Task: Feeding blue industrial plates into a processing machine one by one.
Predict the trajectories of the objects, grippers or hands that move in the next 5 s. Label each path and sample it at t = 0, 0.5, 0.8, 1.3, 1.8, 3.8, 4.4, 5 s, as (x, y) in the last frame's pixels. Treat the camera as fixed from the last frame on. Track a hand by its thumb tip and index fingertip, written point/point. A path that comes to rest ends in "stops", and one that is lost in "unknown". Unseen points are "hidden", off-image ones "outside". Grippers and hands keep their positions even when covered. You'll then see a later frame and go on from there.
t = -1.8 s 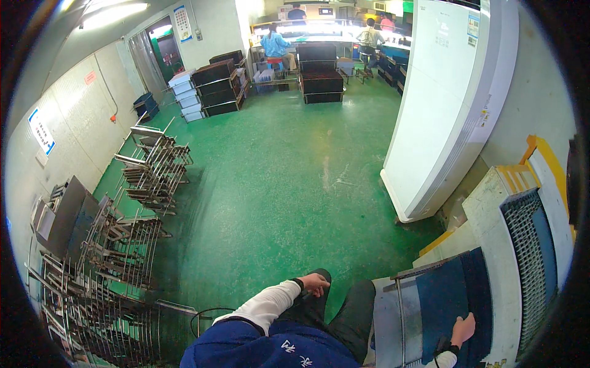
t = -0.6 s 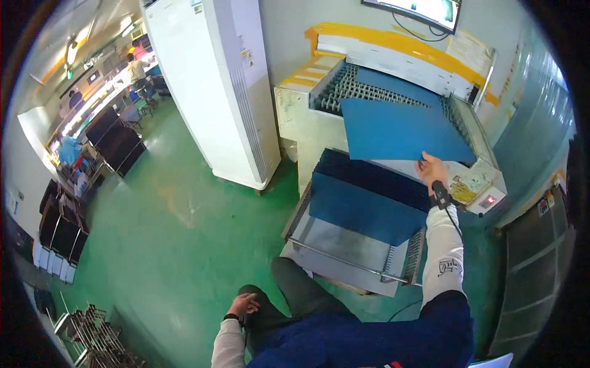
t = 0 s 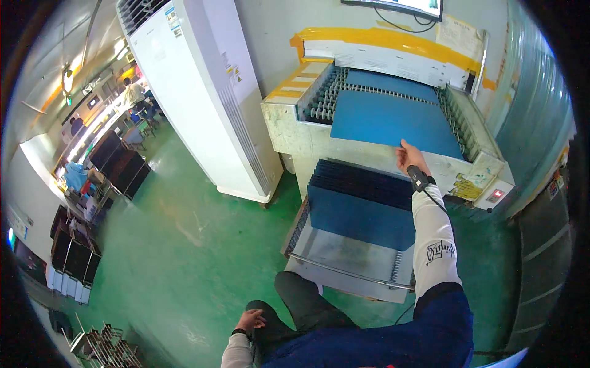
blue rectangular plate: (395, 122) (374, 122) stops
right hand: (404, 139)/(400, 149) (396, 153)/(390, 160) (380, 202)/(382, 198) (377, 214)/(380, 210) (381, 210)/(381, 209) (374, 212)/(379, 206) unknown

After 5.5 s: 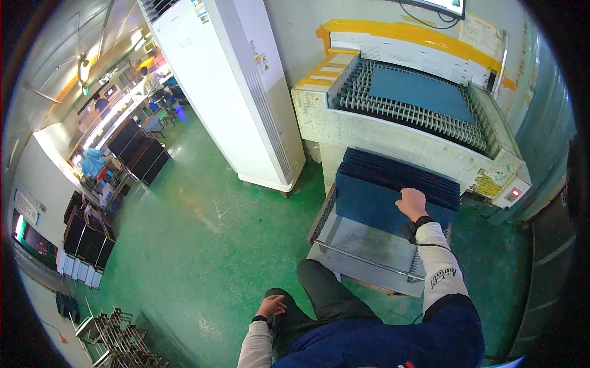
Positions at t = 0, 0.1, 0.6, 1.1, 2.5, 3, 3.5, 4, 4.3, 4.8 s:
blue rectangular plate: (388, 205) (388, 205) (389, 206) (389, 205) (388, 205) (388, 205) (399, 185) (423, 124) (425, 120) (420, 115)
right hand: (399, 203)/(405, 197) (399, 203)/(405, 196) (399, 203)/(405, 197) (400, 203)/(405, 198) (399, 202)/(405, 197) (400, 203)/(405, 199) (430, 173)/(436, 163) (452, 148)/(449, 147) (440, 142)/(437, 145) (428, 135)/(425, 144)

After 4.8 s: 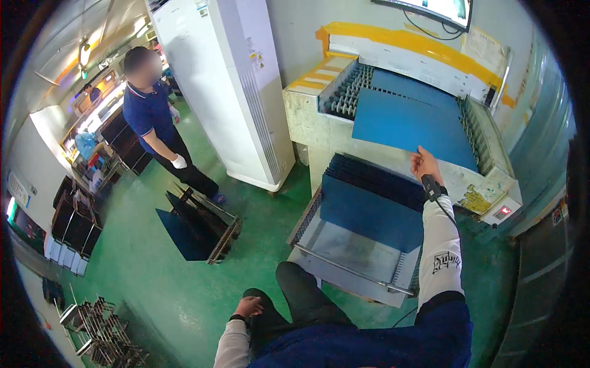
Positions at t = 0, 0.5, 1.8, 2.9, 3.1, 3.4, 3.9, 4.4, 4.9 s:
blue rectangular plate: (411, 125) (411, 126) (392, 121) stops
right hand: (419, 146)/(414, 155) (419, 145)/(413, 152) (389, 191)/(391, 190) (385, 207)/(389, 197) stops

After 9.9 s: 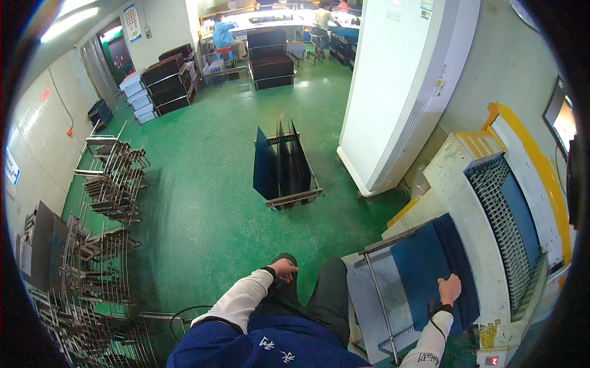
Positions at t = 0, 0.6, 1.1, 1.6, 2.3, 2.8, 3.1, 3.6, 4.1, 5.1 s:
blue rectangular plate: (422, 274) (422, 274) (422, 274) (428, 276) (520, 247) (526, 247) (529, 246) (534, 240) stops
right hand: (442, 282)/(450, 278) (441, 282)/(451, 278) (442, 282)/(451, 278) (441, 283)/(449, 281) (513, 280)/(510, 280) (500, 271)/(495, 273) (503, 264)/(497, 267) (505, 267)/(507, 267) (503, 262)/(510, 262) (442, 286)/(458, 276)

